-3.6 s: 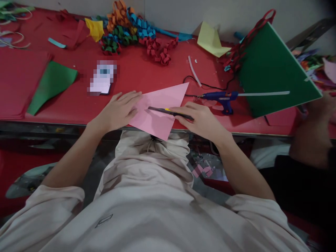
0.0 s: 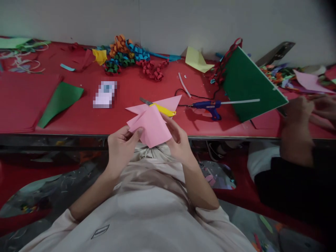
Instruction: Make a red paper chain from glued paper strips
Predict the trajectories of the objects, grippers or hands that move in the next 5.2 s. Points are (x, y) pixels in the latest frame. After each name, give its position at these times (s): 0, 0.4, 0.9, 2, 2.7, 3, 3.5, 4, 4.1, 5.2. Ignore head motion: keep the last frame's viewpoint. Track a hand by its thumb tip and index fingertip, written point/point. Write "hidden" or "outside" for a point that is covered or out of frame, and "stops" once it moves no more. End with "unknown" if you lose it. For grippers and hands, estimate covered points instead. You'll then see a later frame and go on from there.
yellow utility knife: (161, 109) (161, 109) (161, 109) (161, 109) (161, 109) (161, 109) (156, 108) (162, 99) (157, 96) (157, 97)
small pink paper piece: (150, 127) (150, 128) (151, 130) (147, 132) (147, 149) (144, 148) (134, 137) (140, 120) stops
left hand: (143, 128)/(141, 126) (142, 127)/(141, 129) (139, 128)/(139, 128) (134, 130)/(135, 132) (144, 140)/(144, 140) (140, 138)/(138, 139) (124, 123)/(125, 124) (135, 107)/(134, 106) (137, 110)/(137, 107) (132, 119)/(130, 117)
right hand: (164, 135)/(162, 112) (158, 127)/(158, 114) (155, 129)/(159, 122) (162, 127)/(161, 134) (150, 140)/(150, 141) (155, 138)/(152, 140) (161, 114)/(161, 112) (167, 103)/(163, 97) (163, 100)/(159, 95) (154, 119)/(155, 119)

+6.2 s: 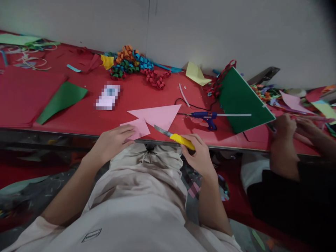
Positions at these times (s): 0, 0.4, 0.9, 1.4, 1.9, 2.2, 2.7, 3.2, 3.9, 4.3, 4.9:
yellow utility knife: (176, 139) (172, 140) (168, 135) (165, 133) (168, 127) (167, 127) (167, 124) (156, 115) (151, 97) (155, 97) (155, 97)
large pink paper sheet: (159, 116) (159, 116) (159, 116) (159, 116) (159, 116) (159, 116) (159, 116) (159, 116) (159, 116) (155, 117) (198, 115)
small pink paper piece: (136, 129) (138, 121) (139, 123) (142, 126) (144, 123) (144, 122) (144, 121) (138, 120) (137, 120) (121, 115) (145, 109)
left hand: (133, 138)/(137, 131) (133, 128)/(134, 128) (135, 133)/(138, 129) (143, 134)/(152, 126) (144, 126)/(154, 120) (144, 127)/(152, 120) (143, 127)/(151, 119) (143, 127)/(151, 119) (135, 137)/(139, 125) (109, 124)/(113, 115) (165, 149)/(155, 104)
right hand: (183, 145)/(181, 137) (179, 147)/(176, 139) (174, 141)/(170, 133) (168, 138)/(168, 132) (171, 131)/(171, 126) (171, 131)/(170, 126) (169, 127)/(169, 123) (159, 118)/(159, 114) (156, 99)/(155, 95) (156, 141)/(154, 129) (199, 123)/(212, 140)

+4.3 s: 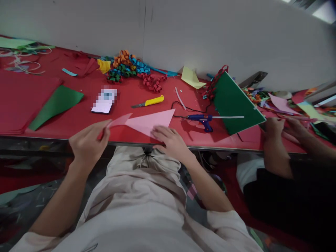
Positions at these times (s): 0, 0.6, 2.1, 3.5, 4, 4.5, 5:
large pink paper sheet: (153, 122) (194, 122) (172, 138) (160, 138) (157, 139) (158, 130) (156, 133)
small pink paper piece: (119, 121) (143, 115) stops
left hand: (106, 130)/(110, 121) (164, 153)/(153, 110) (141, 131)/(138, 126) (134, 126)/(134, 120) (134, 129)/(132, 122) (129, 123)/(129, 122) (136, 140)/(141, 135)
right hand: (154, 146)/(151, 134) (195, 128)/(208, 143) (177, 145)/(176, 131) (179, 131)/(177, 125) (178, 133)/(173, 127) (180, 128)/(174, 126) (169, 143)/(167, 139)

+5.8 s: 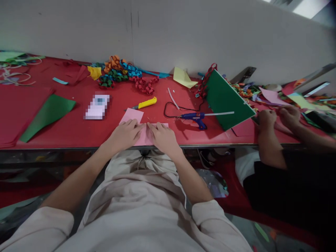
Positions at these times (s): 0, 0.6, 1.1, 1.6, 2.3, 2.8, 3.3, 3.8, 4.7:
large pink paper sheet: (145, 135) (146, 134) (148, 131) (150, 139) (150, 131) (149, 134) (150, 135) (149, 147) (153, 148)
left hand: (140, 131)/(145, 125) (130, 133)/(123, 126) (142, 125)/(139, 127) (139, 129)/(141, 125) (147, 129)/(140, 113) (144, 126)/(140, 115) (143, 126)/(137, 119) (144, 136)/(142, 136) (135, 132)/(136, 130)
right hand: (152, 132)/(149, 123) (166, 133)/(166, 124) (173, 128)/(175, 120) (162, 130)/(158, 126) (163, 124)/(161, 122) (163, 127)/(162, 119) (166, 126)/(164, 122) (156, 134)/(156, 140) (170, 136)/(168, 141)

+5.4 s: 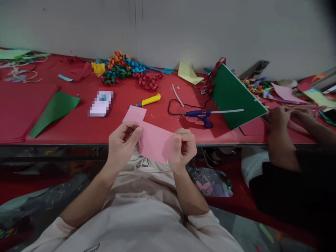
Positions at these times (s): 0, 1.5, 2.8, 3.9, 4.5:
yellow utility knife: (148, 101) (148, 101) (160, 131) stops
large pink paper sheet: (155, 143) (131, 132) (131, 125) (132, 129) (132, 128)
left hand: (139, 127)/(138, 128) (132, 128)/(126, 112) (127, 132)/(125, 133) (136, 136)/(144, 127) (137, 137)/(145, 128)
right hand: (175, 136)/(172, 142) (159, 109)/(152, 106) (171, 135)/(163, 128) (164, 135)/(159, 128) (163, 133)/(160, 126)

